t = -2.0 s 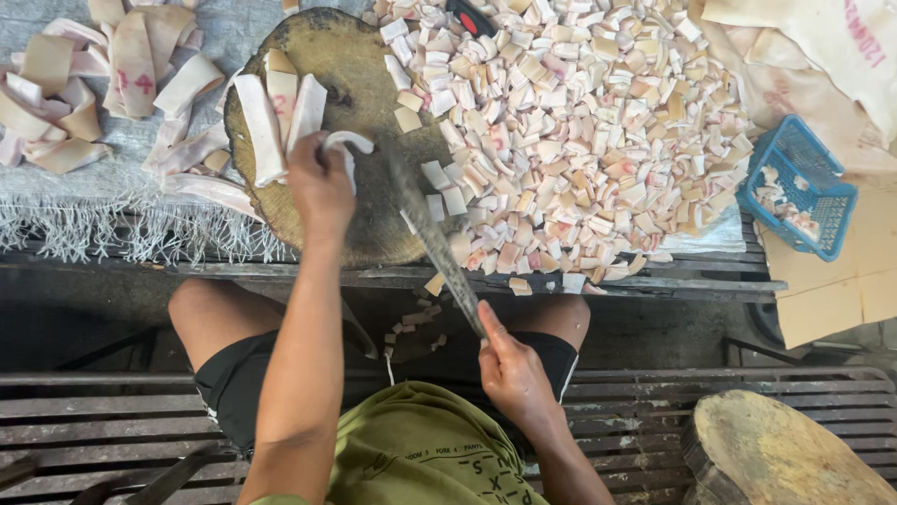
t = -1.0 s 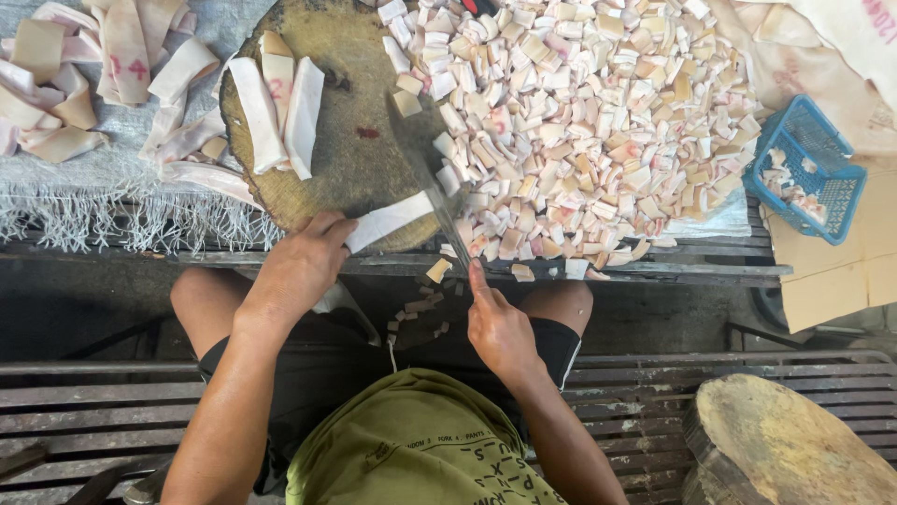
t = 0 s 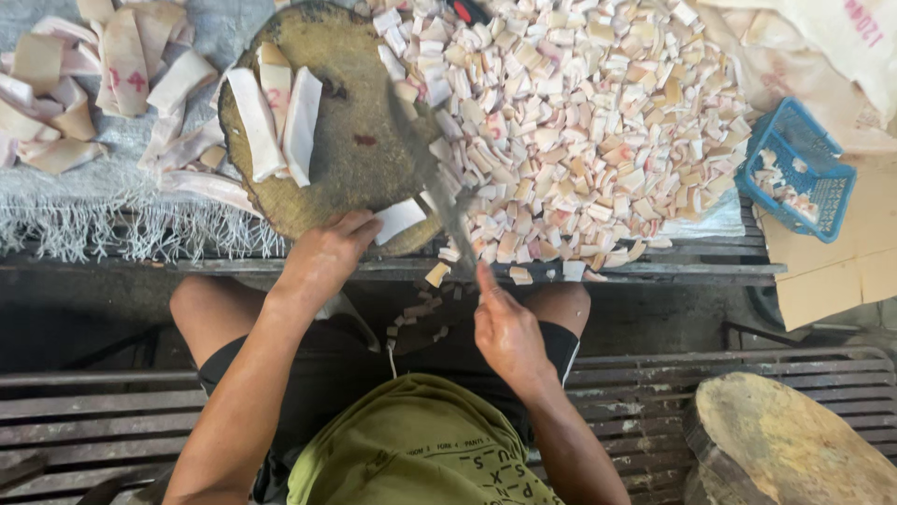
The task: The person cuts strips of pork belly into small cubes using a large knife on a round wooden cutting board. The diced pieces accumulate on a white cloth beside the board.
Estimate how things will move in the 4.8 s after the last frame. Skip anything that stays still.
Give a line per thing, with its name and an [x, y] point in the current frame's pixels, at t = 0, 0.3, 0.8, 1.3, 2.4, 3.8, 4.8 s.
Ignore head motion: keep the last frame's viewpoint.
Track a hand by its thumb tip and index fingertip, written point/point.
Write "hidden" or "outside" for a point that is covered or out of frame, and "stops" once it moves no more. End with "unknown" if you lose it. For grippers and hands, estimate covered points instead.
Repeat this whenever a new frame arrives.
large knife: [442, 203] [422, 208] [405, 204] [402, 211] [463, 191] [370, 226] [427, 176]
long white pork strip: [256, 123] [256, 123] [256, 123] [256, 123] [308, 163] [295, 251] [365, 249]
thick white pork strip: [301, 125] [301, 125] [301, 125] [301, 125] [408, 150] [343, 169] [353, 122]
left hand: [353, 245]/[373, 223] [363, 238]/[380, 221] [366, 237]/[382, 220] [338, 209]/[336, 194] [392, 180]/[385, 140] [311, 222]/[292, 220] [384, 243]/[377, 221]
right hand: [485, 308]/[487, 263] [475, 308]/[478, 267] [464, 315]/[461, 268] [460, 320]/[457, 276] [500, 288]/[503, 247] [445, 331]/[432, 289] [479, 300]/[477, 257]

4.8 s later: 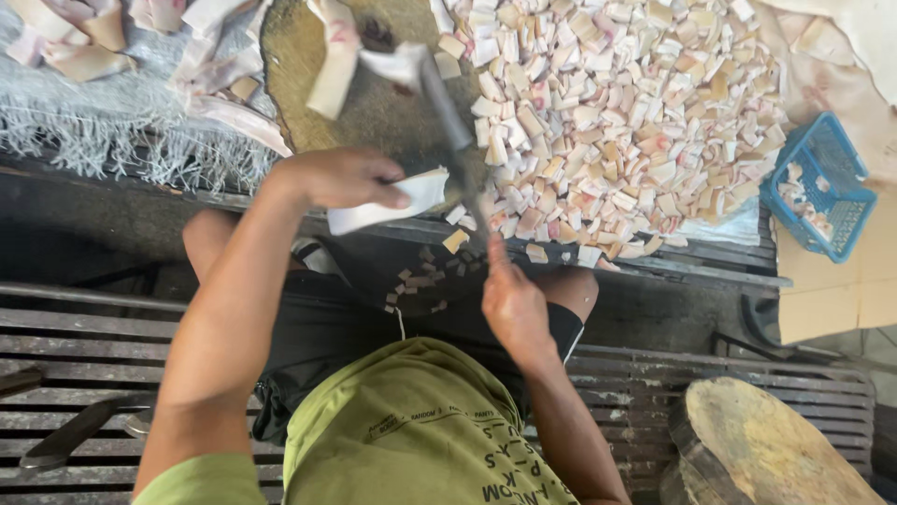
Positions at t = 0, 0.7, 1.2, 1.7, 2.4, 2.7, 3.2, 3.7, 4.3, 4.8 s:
large knife: [457, 140] [531, 141] [470, 153] [446, 170] [522, 143] [455, 162] [480, 148] [466, 174] [480, 162] [433, 153]
long white pork strip: [387, 205] [430, 180] [409, 189] [415, 187] [419, 185] [416, 186] [431, 175] [431, 175] hidden hidden
thick white pork strip: [399, 67] [462, 69] stops
pork strip stamped with red 2: [338, 59] [338, 59] [338, 59] [338, 59] [338, 59] [338, 59] [338, 59] [363, 47] [424, 169] [402, 180]
left hand: [406, 202]/[400, 181] [411, 205]/[417, 174] [372, 220]/[374, 185] [391, 213]/[391, 187] [406, 202]/[404, 179] [412, 204]/[406, 178] [394, 154]/[366, 123] [367, 40]/[369, 40] [369, 198]/[404, 170] [366, 212]/[379, 170]
right hand: [491, 274]/[496, 230] [518, 282]/[540, 249] [500, 285]/[514, 249] [487, 286]/[492, 243] [515, 278]/[534, 245] [493, 285]/[502, 247] [501, 276]/[514, 233] [496, 295]/[506, 255] [508, 267]/[515, 228] [483, 277]/[489, 236]

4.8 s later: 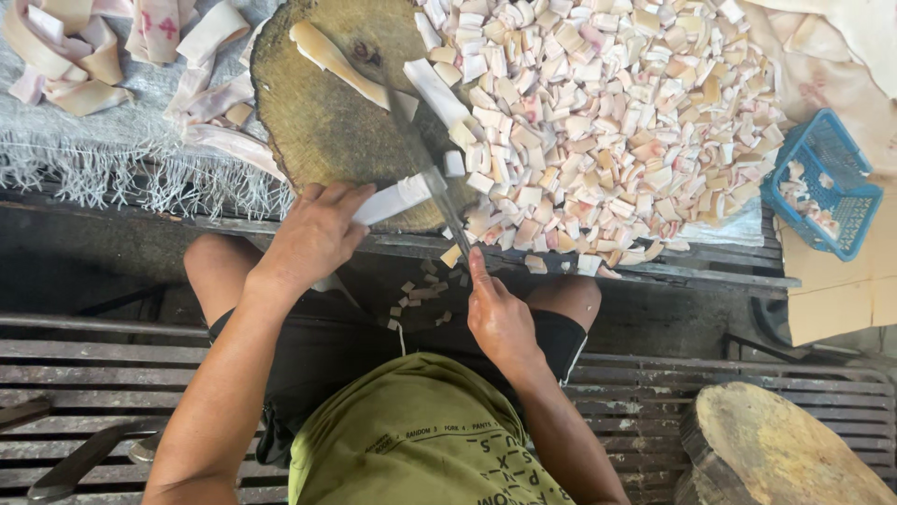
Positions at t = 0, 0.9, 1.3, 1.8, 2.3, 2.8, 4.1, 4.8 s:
large knife: [428, 168] [421, 176] [427, 151] [407, 179] [412, 217] [462, 181] [484, 142] [466, 150]
narrow tan pork strip: [352, 76] [352, 76] [352, 76] [352, 76] [348, 77] [313, 120] [405, 200] [404, 190]
left hand: [362, 230]/[374, 189] [383, 217]/[382, 186] [391, 212]/[388, 183] [344, 173]/[338, 123] [336, 84]/[342, 53] [320, 130]/[334, 119] [387, 223]/[387, 176] [400, 207]/[396, 159]
right hand: [483, 290]/[486, 249] [475, 289]/[476, 246] [479, 288]/[487, 251] [465, 298]/[464, 255] [475, 325]/[478, 280] [495, 297]/[500, 256] [498, 292]/[512, 249] [493, 283]/[503, 243]

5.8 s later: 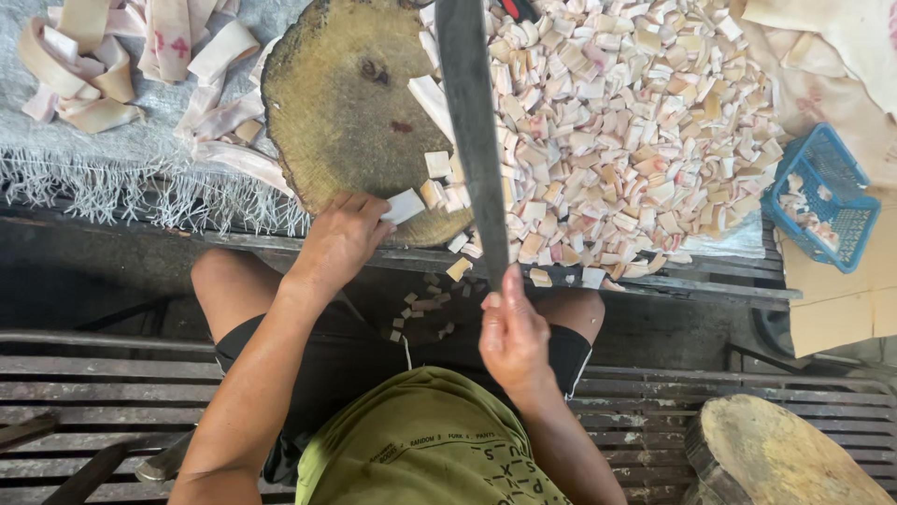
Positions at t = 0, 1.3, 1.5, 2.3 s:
large knife: [478, 154] [416, 230] [436, 210] [564, 153]
thick white pork strip: [435, 108] [341, 101] [342, 91] [418, 215]
left hand: [388, 227]/[384, 210] [333, 101]/[334, 88] [329, 85]/[329, 70] [418, 228]/[418, 195]
right hand: [491, 301]/[505, 265] [479, 342]/[481, 298] [485, 308]/[486, 268] [551, 289]/[574, 248]

